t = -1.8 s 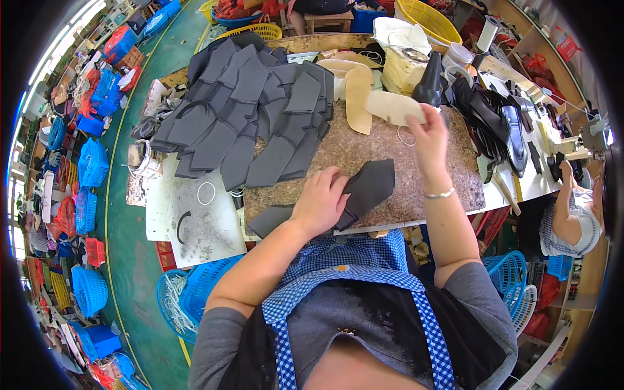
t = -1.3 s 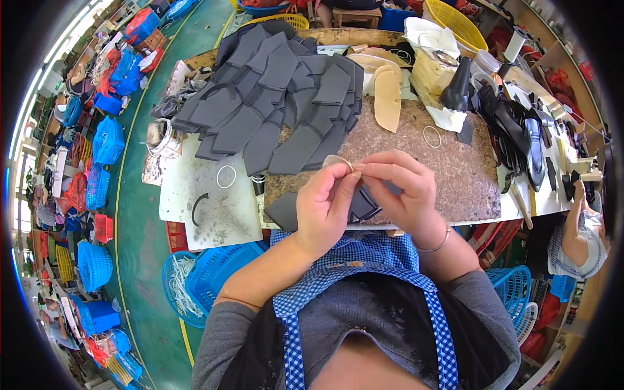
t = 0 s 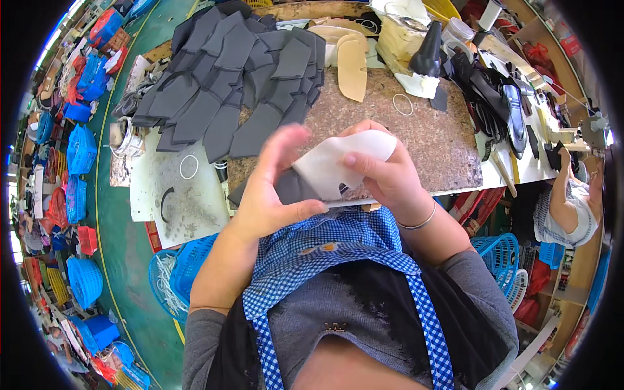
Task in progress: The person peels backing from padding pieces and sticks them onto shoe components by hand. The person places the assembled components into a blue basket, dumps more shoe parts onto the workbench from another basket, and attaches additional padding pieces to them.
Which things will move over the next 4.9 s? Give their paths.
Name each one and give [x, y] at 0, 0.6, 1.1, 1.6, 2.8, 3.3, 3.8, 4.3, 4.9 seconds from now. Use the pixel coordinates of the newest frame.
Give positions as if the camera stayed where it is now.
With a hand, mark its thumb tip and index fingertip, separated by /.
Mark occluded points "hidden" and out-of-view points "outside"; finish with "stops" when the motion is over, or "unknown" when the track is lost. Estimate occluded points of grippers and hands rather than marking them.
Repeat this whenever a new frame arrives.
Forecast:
dark gray shoe component: [261, 125] [261, 125] [270, 104] [328, 167] [341, 148] stops
white adhesive padding piece: [341, 161] [317, 179] [311, 180] hidden hidden hidden hidden hidden hidden
white adhesive padding piece: [352, 68] [352, 68] [345, 59] [372, 72] [301, 143] [300, 170] [283, 174] [284, 180] [308, 186]
left hand: [326, 203]/[299, 133] [301, 193]/[285, 176] [290, 112]/[272, 89] [308, 202]/[321, 172] [304, 158]/[307, 159] [270, 186]/[283, 190] [287, 198]/[290, 178] [296, 197]/[296, 182] [305, 214]/[310, 190]
right hand: [341, 156]/[344, 140] [336, 170]/[341, 154] [344, 92]/[346, 83] [391, 83]/[388, 78] [340, 124]/[329, 122] [367, 217]/[369, 169] [308, 169]/[299, 149] [310, 177]/[308, 166] [344, 151]/[337, 150]

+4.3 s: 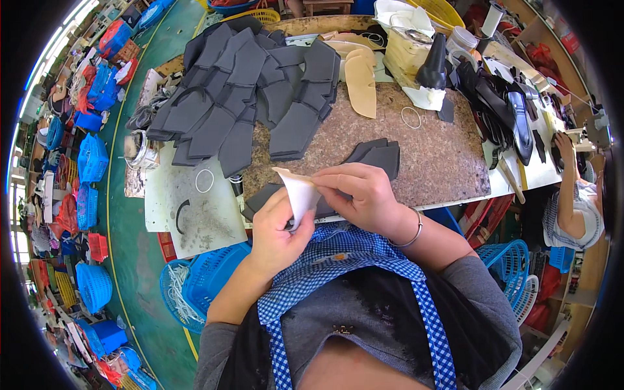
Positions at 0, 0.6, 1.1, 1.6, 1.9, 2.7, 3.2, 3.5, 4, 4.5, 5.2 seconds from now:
dark gray shoe component: hidden hidden hidden [297, 125] [297, 125] [302, 114] [306, 75] [337, 183] [387, 158] stops
white adhesive padding piece: [300, 195] [323, 201] [340, 204] [338, 190] [331, 186] [332, 194] [332, 194] hidden hidden hidden hidden
white adhesive padding piece: [362, 85] [362, 85] [362, 85] [362, 85] [362, 85] [362, 85] [362, 78] [365, 89] [319, 133] [301, 144] [331, 190]
tan backing paper: hidden [342, 171] [335, 170] [327, 169] [328, 202] hidden hidden hidden hidden hidden hidden
left hand: [311, 211]/[311, 196] [319, 227]/[325, 204] [358, 236]/[357, 207] [310, 203]/[300, 186] [309, 202]/[294, 187] [309, 133]/[290, 117] [297, 128]/[292, 96] [331, 216]/[338, 186] [326, 171]/[320, 160] [308, 169]/[311, 159] [284, 184]/[297, 196]
right hand: [325, 192]/[323, 181] [356, 166]/[350, 165] [351, 237]/[342, 206] [350, 179]/[348, 170] [348, 194]/[359, 186] [404, 242]/[396, 219] [371, 114]/[368, 107] [377, 101]/[380, 99] [325, 172]/[312, 155] [326, 168]/[319, 155] [351, 149]/[334, 157]

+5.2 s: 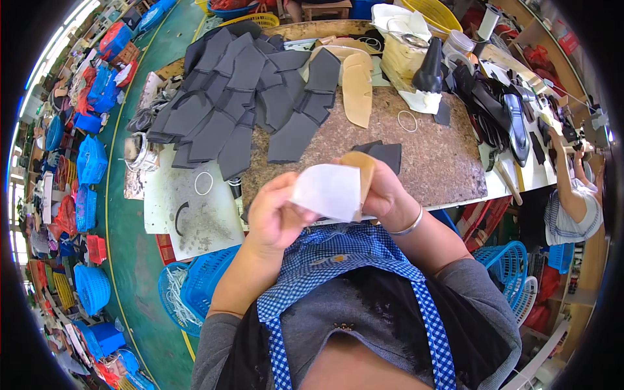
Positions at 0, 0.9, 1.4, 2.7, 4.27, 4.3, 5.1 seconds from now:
dark gray shoe component: [298, 130] [298, 130] [298, 130] hidden [340, 176] [338, 179] [327, 196]
white adhesive padding piece: [330, 190] [314, 189] [300, 192] [341, 186] hidden hidden hidden
white adhesive padding piece: [357, 93] [357, 93] [357, 93] [357, 93] [384, 97] [386, 98] [299, 162]
left hand: [284, 185]/[296, 197] [301, 200]/[311, 187] [309, 203]/[308, 189] [270, 175]/[291, 165] [314, 200]/[325, 170] [323, 220]/[332, 190] [316, 175]/[317, 170]
right hand: [349, 152]/[333, 159] [336, 204]/[323, 192] [331, 199]/[324, 186] [356, 173]/[364, 168] [408, 106]/[408, 99] [417, 103]/[418, 95] [331, 173]/[323, 163]

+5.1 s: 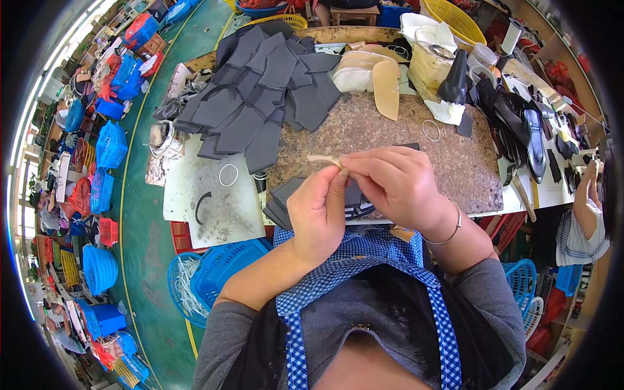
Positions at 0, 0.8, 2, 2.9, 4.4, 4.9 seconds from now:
white adhesive padding piece: [328, 161] [327, 171] [375, 178] [351, 188] hidden hidden
white adhesive padding piece: [386, 90] [386, 90] [386, 90] [386, 90] [470, 97] [359, 133]
left hand: [343, 175]/[344, 170] [342, 181]/[342, 182] [356, 201]/[344, 159] [318, 185]/[298, 182] [336, 138]/[328, 121] [362, 150]/[368, 142]
right hand: [359, 174]/[352, 163] [353, 183]/[352, 178] [394, 165]/[387, 150] [386, 185]/[384, 174] [498, 115]/[495, 109] [377, 148]/[375, 137]

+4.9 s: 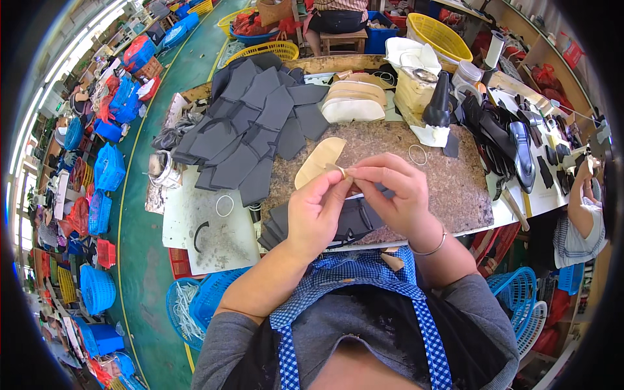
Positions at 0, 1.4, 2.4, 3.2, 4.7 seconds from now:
white adhesive padding piece: [339, 172] [355, 211] [318, 219] [319, 231] [343, 219]
left hand: [347, 182]/[352, 174] [312, 216]/[332, 213] [326, 235]/[328, 224] [306, 246]/[317, 230] [327, 224]/[314, 223]
right hand: [360, 181]/[357, 171] [375, 211]/[377, 199] [349, 220]/[345, 215] [404, 176]/[405, 170] [360, 224]/[372, 223]

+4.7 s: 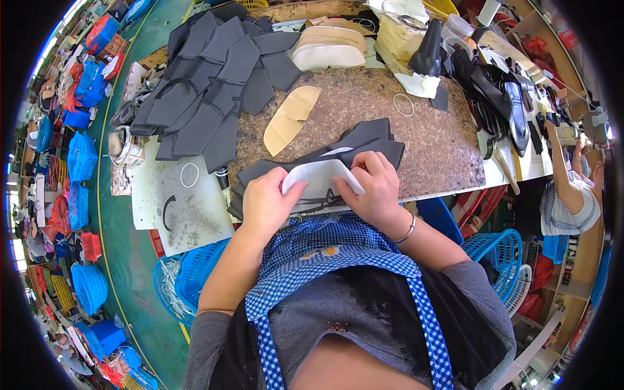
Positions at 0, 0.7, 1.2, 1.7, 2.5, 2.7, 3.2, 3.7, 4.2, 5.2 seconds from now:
dark gray shoe component: hidden [220, 93] [202, 55] [323, 165] [324, 152] stops
dark gray shoe component: hidden hidden hidden hidden [221, 131] [221, 131] [221, 131] [221, 131] [221, 131] [236, 89]
white adhesive padding piece: [292, 120] [292, 120] [293, 113] [362, 77] [262, 131] [296, 118] [271, 171] [334, 182] [328, 176] [329, 177]
tan backing paper: hidden hidden hidden hidden [307, 125] [281, 146] [361, 180] hidden hidden hidden
left hand: [303, 183]/[289, 183] [245, 109]/[227, 100] [208, 79]/[199, 67] [319, 174]/[312, 148] [293, 150]/[296, 142] [276, 146]/[293, 134] [210, 159]/[241, 130] [323, 195]/[300, 164] [304, 186]/[288, 171] [223, 132]/[230, 97]
right hand: [342, 182]/[355, 180] [304, 130]/[293, 113] [280, 152]/[274, 147] [378, 76]/[373, 59] [316, 121]/[315, 111] [304, 146]/[297, 143] [352, 150]/[339, 156] [339, 175]/[352, 154] [353, 162]/[364, 148] [349, 56]/[352, 47]

